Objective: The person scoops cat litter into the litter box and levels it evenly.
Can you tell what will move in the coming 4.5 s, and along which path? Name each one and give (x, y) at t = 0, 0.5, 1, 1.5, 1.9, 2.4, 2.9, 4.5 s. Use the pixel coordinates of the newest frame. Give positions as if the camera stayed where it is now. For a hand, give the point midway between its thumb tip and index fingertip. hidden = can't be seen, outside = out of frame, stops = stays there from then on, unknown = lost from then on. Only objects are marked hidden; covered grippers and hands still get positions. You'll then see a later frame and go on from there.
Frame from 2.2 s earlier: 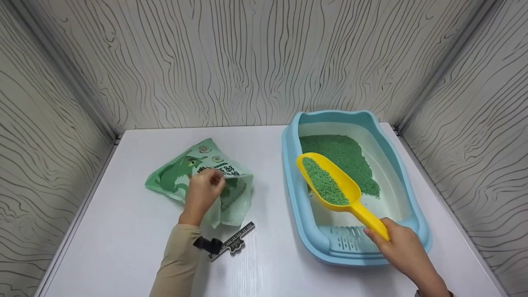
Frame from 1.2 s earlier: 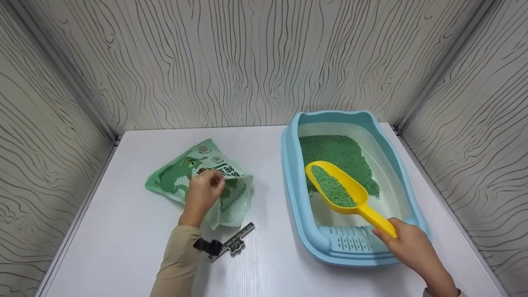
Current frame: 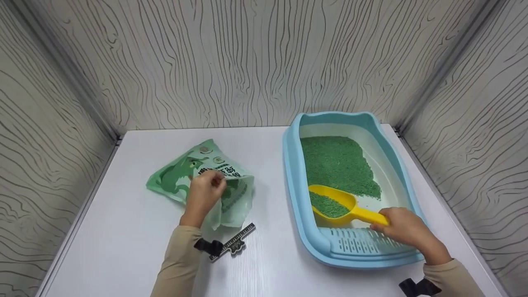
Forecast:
yellow plastic scoop: (343, 207) (340, 209) (340, 206) (346, 206) (354, 206) (368, 208) (383, 207) (388, 207)
right hand: (379, 234) (374, 232) (374, 228) (385, 229) (395, 229) (409, 230) (424, 229) (427, 223)

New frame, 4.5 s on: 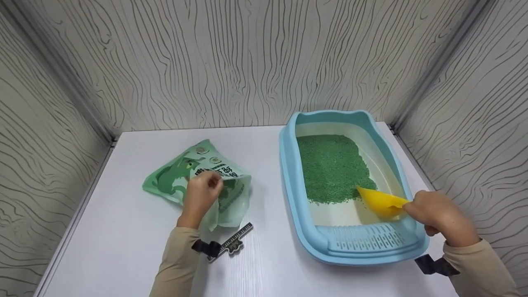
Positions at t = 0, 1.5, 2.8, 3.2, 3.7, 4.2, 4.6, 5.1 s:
yellow plastic scoop: (384, 204) (352, 170) (336, 167) (324, 171) (311, 177) (294, 185) (282, 198) (274, 205)
right hand: (422, 219) (390, 211) (380, 209) (371, 210) (361, 215) (347, 219) (335, 223) (324, 225)

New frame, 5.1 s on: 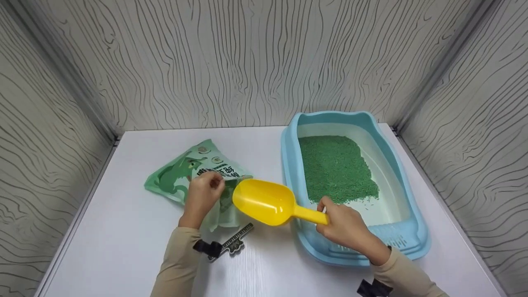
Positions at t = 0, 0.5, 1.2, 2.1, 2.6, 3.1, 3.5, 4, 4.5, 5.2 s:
yellow plastic scoop: (275, 205) (266, 209) (260, 210) (246, 208) (238, 209) (231, 207) (229, 206) (227, 209) stops
right hand: (325, 227) (311, 229) (298, 225) (279, 219) (266, 219) (253, 219) (249, 220) (245, 227) (250, 229) (255, 238)

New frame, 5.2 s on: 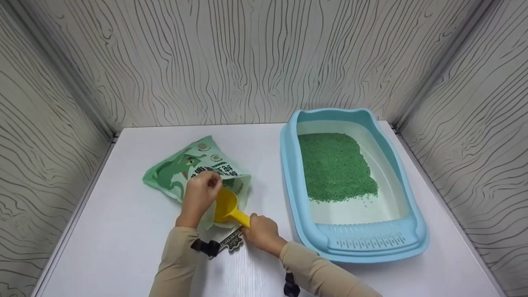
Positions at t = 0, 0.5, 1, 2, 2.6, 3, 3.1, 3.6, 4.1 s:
yellow plastic scoop: (229, 208) (231, 208) (230, 209) (235, 204) (239, 204) (240, 206) (241, 207) (246, 209) (249, 210)
right hand: (255, 235) (255, 238) (256, 237) (262, 234) (267, 235) (269, 240) (270, 241) (278, 242) (283, 246)

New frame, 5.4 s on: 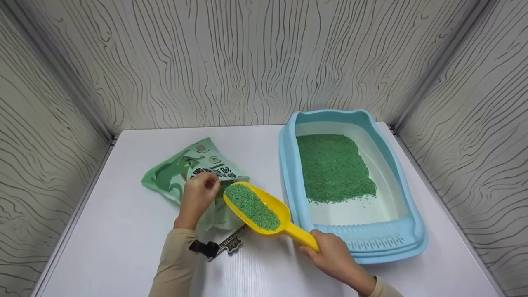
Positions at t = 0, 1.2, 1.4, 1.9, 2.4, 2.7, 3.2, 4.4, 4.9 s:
yellow plastic scoop: (266, 214) (312, 184) (318, 181) (332, 177) (340, 176) (345, 177) (347, 184) (345, 199) (343, 199)
right hand: (309, 255) (351, 230) (358, 227) (371, 223) (380, 221) (386, 221) (391, 224) (388, 221) (385, 215)

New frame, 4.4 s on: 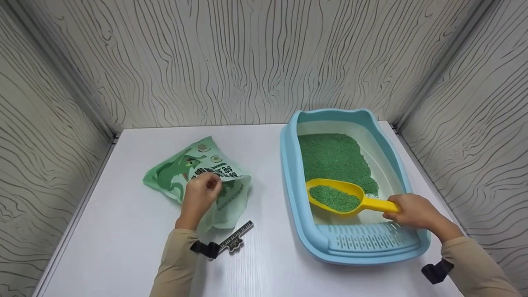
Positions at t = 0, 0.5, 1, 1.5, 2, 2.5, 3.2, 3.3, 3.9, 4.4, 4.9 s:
yellow plastic scoop: (347, 199) (345, 198) (345, 198) (349, 199) (352, 200) (354, 200) (356, 199) (356, 199) (362, 198) stops
right hand: (391, 221) (387, 216) (388, 211) (393, 210) (395, 209) (396, 209) (399, 208) (399, 208) (407, 208) (412, 207) (413, 208)

